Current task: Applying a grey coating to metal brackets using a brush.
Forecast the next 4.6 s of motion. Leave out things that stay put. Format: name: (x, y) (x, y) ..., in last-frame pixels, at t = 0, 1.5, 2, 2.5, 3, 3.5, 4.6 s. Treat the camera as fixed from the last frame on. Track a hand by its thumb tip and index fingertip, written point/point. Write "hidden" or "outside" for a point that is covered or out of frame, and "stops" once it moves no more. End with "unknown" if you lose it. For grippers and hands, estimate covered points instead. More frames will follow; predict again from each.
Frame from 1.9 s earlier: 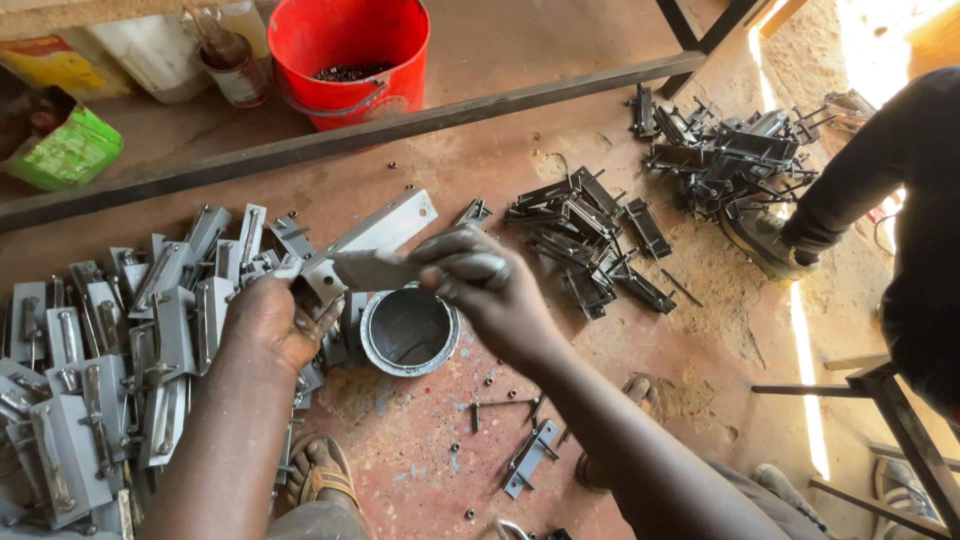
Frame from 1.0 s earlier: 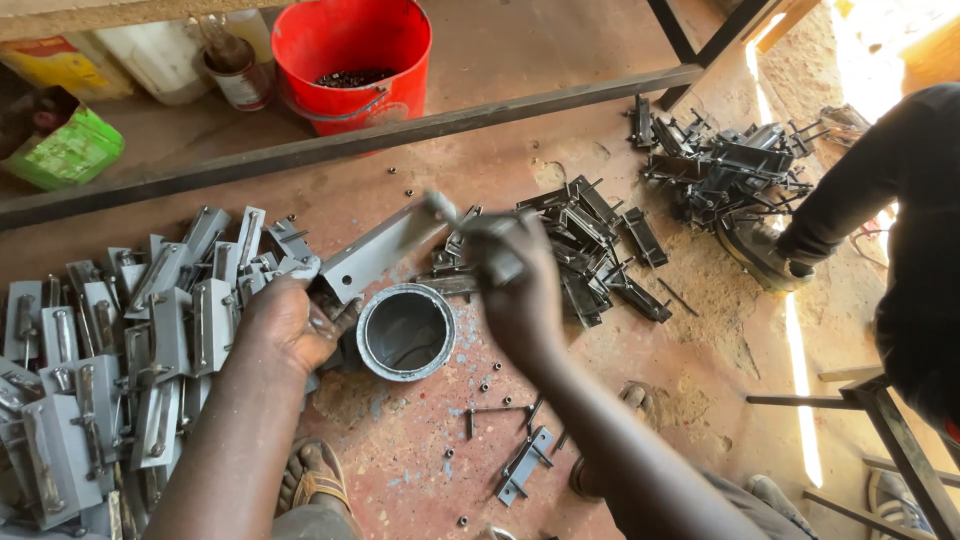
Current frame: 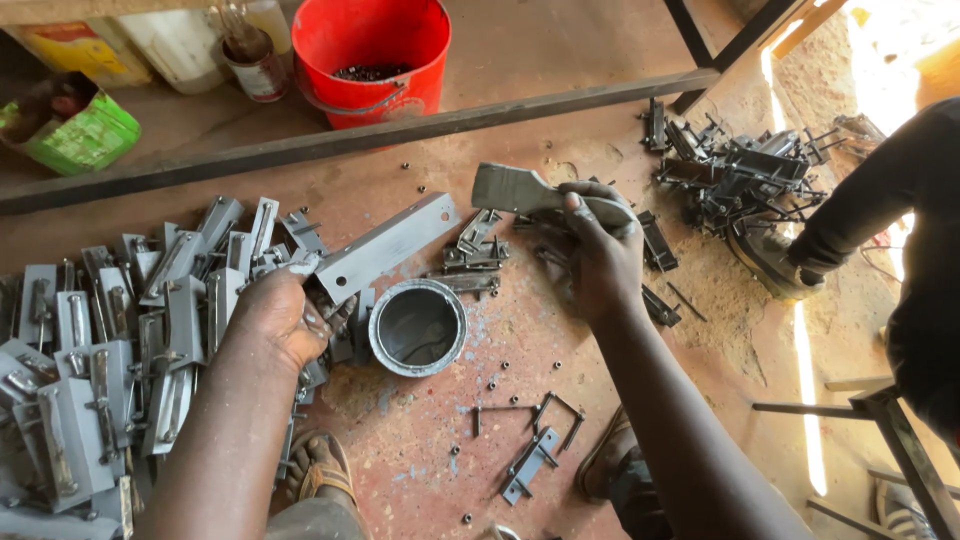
grey-coated paintbrush: (546, 198) (480, 235) (564, 215) (476, 280) (472, 289) (481, 309) (555, 223)
metal angle bracket with holes: (386, 247) (419, 261) (400, 285) (440, 310) (442, 273) (423, 280) (431, 238)
left hand: (326, 242)/(323, 262) (383, 242)/(398, 258) (351, 273)/(348, 275) (403, 297)/(408, 321) (430, 282)/(439, 284) (423, 295)/(419, 314) (371, 252)/(379, 261)
right hand: (568, 199)/(565, 191) (493, 214)/(498, 223) (581, 191)/(581, 203) (457, 294)/(457, 275) (456, 292)/(459, 284) (440, 309)/(440, 303) (566, 220)/(566, 225)

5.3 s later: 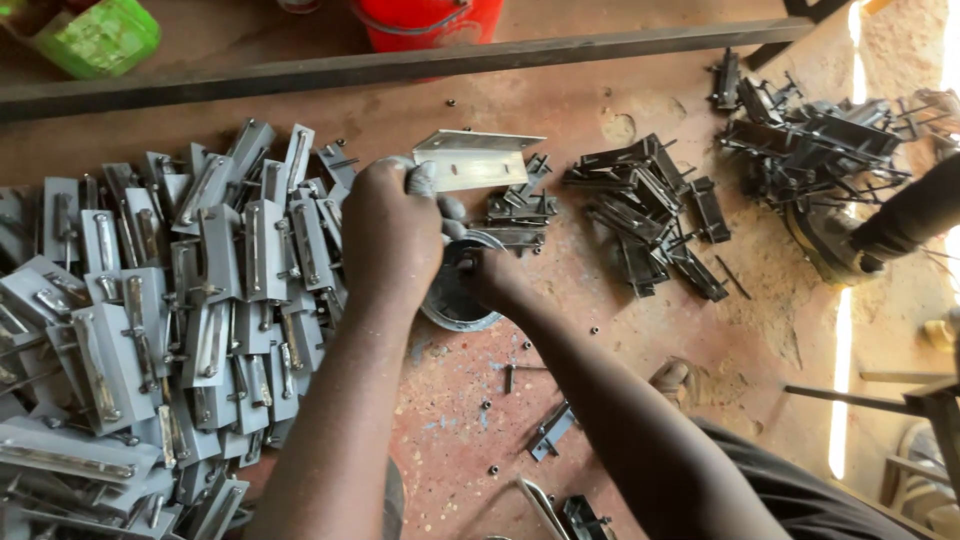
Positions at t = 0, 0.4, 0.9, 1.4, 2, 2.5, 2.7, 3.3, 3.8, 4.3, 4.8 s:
grey-coated paintbrush: (468, 264) (462, 264) (544, 249) (592, 205) (637, 209) (672, 208) (641, 206) (629, 210) (601, 243) (639, 190) (620, 179)
metal angle bracket with holes: (473, 159) (450, 161) (455, 158) (525, 214) (526, 207) (513, 210) (514, 216) (523, 217) (518, 221) (514, 211) (538, 232)
left hand: (431, 172)/(447, 194) (392, 169)/(410, 181) (404, 176)/(436, 201) (464, 220)/(477, 232) (463, 222)/(471, 242) (444, 227)/(449, 233) (452, 233)/(458, 237) (462, 246)/(467, 236) (478, 239)/(473, 250) (457, 216)/(468, 234) (491, 217)/(497, 245)
right hand: (461, 268)/(465, 268) (455, 266)/(456, 260) (573, 235)/(559, 241) (641, 187)/(618, 204) (669, 190)/(651, 205) (701, 190)/(682, 204) (678, 182)/(660, 200) (646, 190)/(631, 208) (595, 258)/(588, 240) (659, 187)/(641, 180) (656, 175)/(626, 184)

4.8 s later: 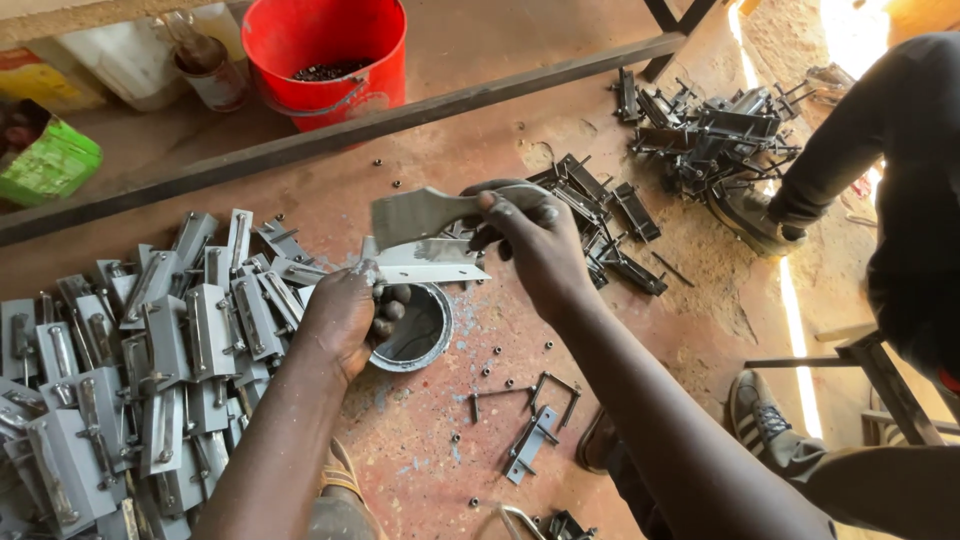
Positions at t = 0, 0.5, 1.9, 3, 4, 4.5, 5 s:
grey-coated paintbrush: (454, 207) (468, 211) (503, 273) (514, 181) (485, 197) (469, 196) (549, 181)
metal angle bracket with holes: (426, 262) (408, 251) (419, 258) (423, 233) (423, 250) (425, 248) (398, 230)
left hand: (380, 257)/(390, 281) (367, 267)/(350, 271) (399, 300)/(411, 293) (390, 261)/(384, 281) (395, 271)/(383, 294) (398, 271)/(392, 294) (368, 264)/(365, 282)
right hand: (478, 198)/(466, 210) (488, 201)/(481, 202) (432, 290)/(435, 290) (528, 168)/(517, 172) (506, 181)/(497, 187) (493, 184)/(478, 193) (565, 160)/(560, 177)

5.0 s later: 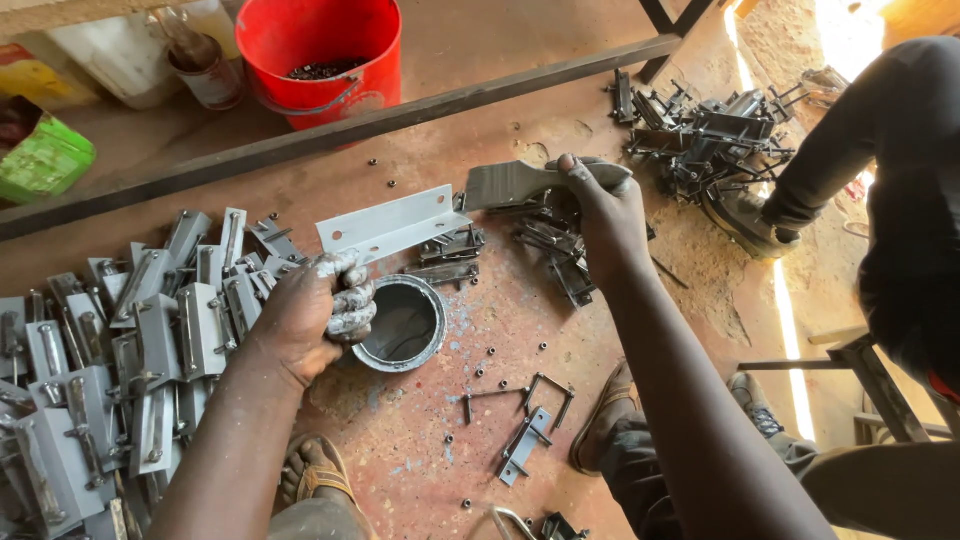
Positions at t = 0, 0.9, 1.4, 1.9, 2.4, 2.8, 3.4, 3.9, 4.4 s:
grey-coated paintbrush: (543, 180) (502, 206) (465, 210) (437, 265) (433, 279) (431, 283) (436, 273) (454, 245) (494, 205)
metal angle bracket with holes: (391, 228) (407, 233) (418, 244) (387, 243) (391, 274) (420, 305) (433, 315) (398, 281) (383, 252)
left hand: (361, 261)/(357, 280) (363, 247)/(365, 283) (388, 262)/(378, 290) (381, 278)/(403, 287) (411, 271)/(427, 290) (397, 302)/(406, 297) (400, 307)/(403, 308) (361, 292)/(370, 281) (324, 272)/(318, 267)
right hand: (559, 159)/(555, 176) (530, 165)/(527, 194) (479, 189)/(473, 201) (417, 271)/(418, 249) (425, 284)/(424, 270) (429, 297)/(427, 284) (439, 278)/(434, 275) (450, 232)/(456, 243) (493, 199)/(494, 202)

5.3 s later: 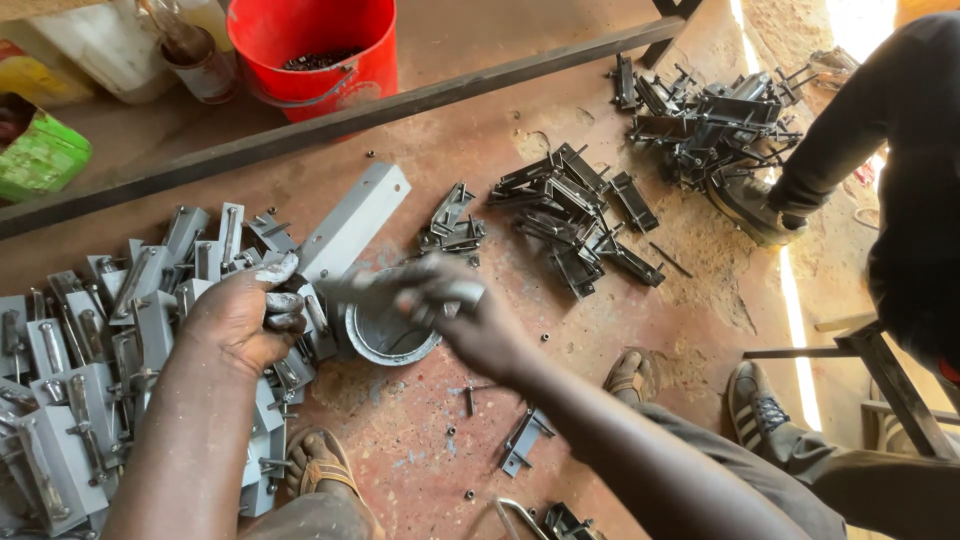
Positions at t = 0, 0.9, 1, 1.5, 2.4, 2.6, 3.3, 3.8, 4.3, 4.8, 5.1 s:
grey-coated paintbrush: (398, 287) (558, 356) (556, 364) (538, 393) (585, 285) (560, 287) (491, 265) (473, 275) (475, 291) (505, 334) (492, 329)
metal angle bracket with holes: (353, 224) (392, 234) (396, 234) (429, 250) (410, 281) (423, 290) (418, 283) (429, 291) (446, 336) (456, 277) (449, 255)
square steel U-bolt: (541, 382) (541, 382) (541, 382) (514, 260) (527, 272) (510, 278) (446, 294) (428, 303) (446, 343) (415, 312) (424, 305)
left hand: (298, 264)/(294, 269) (341, 264)/(348, 242) (337, 273)/(351, 247) (388, 277)/(398, 265) (359, 263)/(372, 275) (368, 267)/(380, 275) (372, 267)/(380, 272) (396, 276)/(407, 284) (415, 305)/(436, 315) (404, 274)/(382, 264) (442, 262)/(444, 305)
right hand: (396, 311)/(403, 298) (550, 350)/(545, 357) (542, 365)/(555, 363) (550, 375)/(561, 368) (552, 237)/(556, 239) (521, 263)/(518, 248) (462, 277)/(474, 270) (444, 295)/(464, 276) (455, 307)/(442, 283) (460, 294)/(460, 302) (449, 286)/(450, 290)

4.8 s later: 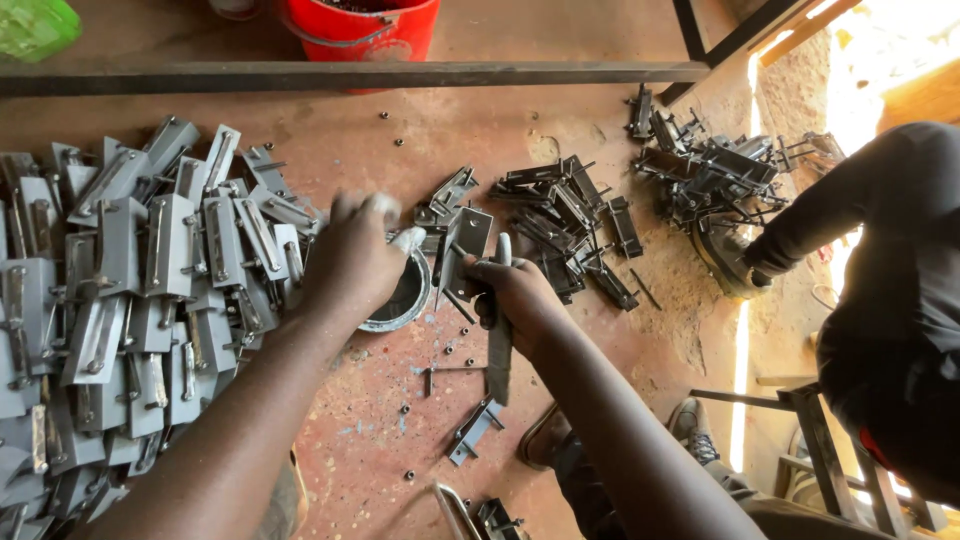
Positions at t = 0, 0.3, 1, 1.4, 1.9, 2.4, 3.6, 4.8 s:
grey-coated paintbrush: (501, 318) (492, 309) (480, 274) (439, 257) (429, 243) (443, 240) (499, 216) (483, 219)
metal angle bracket with holes: (465, 252) (464, 228) (351, 299) (354, 302) (369, 304) (370, 282) (336, 139) (336, 124)
square steel U-bolt: (444, 270) (446, 269) (347, 314) hidden hidden hidden (350, 127) (354, 112)
left hand: (414, 237)/(394, 222) (459, 233)/(441, 278) (354, 291)/(298, 289) (378, 288)/(286, 287) (381, 298)/(302, 288) (376, 267)/(314, 282) (382, 200)/(292, 113) (392, 181)/(285, 96)
right hand: (466, 270)/(463, 278) (460, 258)/(459, 263) (470, 237)/(460, 270) (435, 257)/(438, 243) (434, 236)/(433, 241) (460, 229)/(460, 236) (517, 193)/(525, 209) (505, 204)/(501, 220)

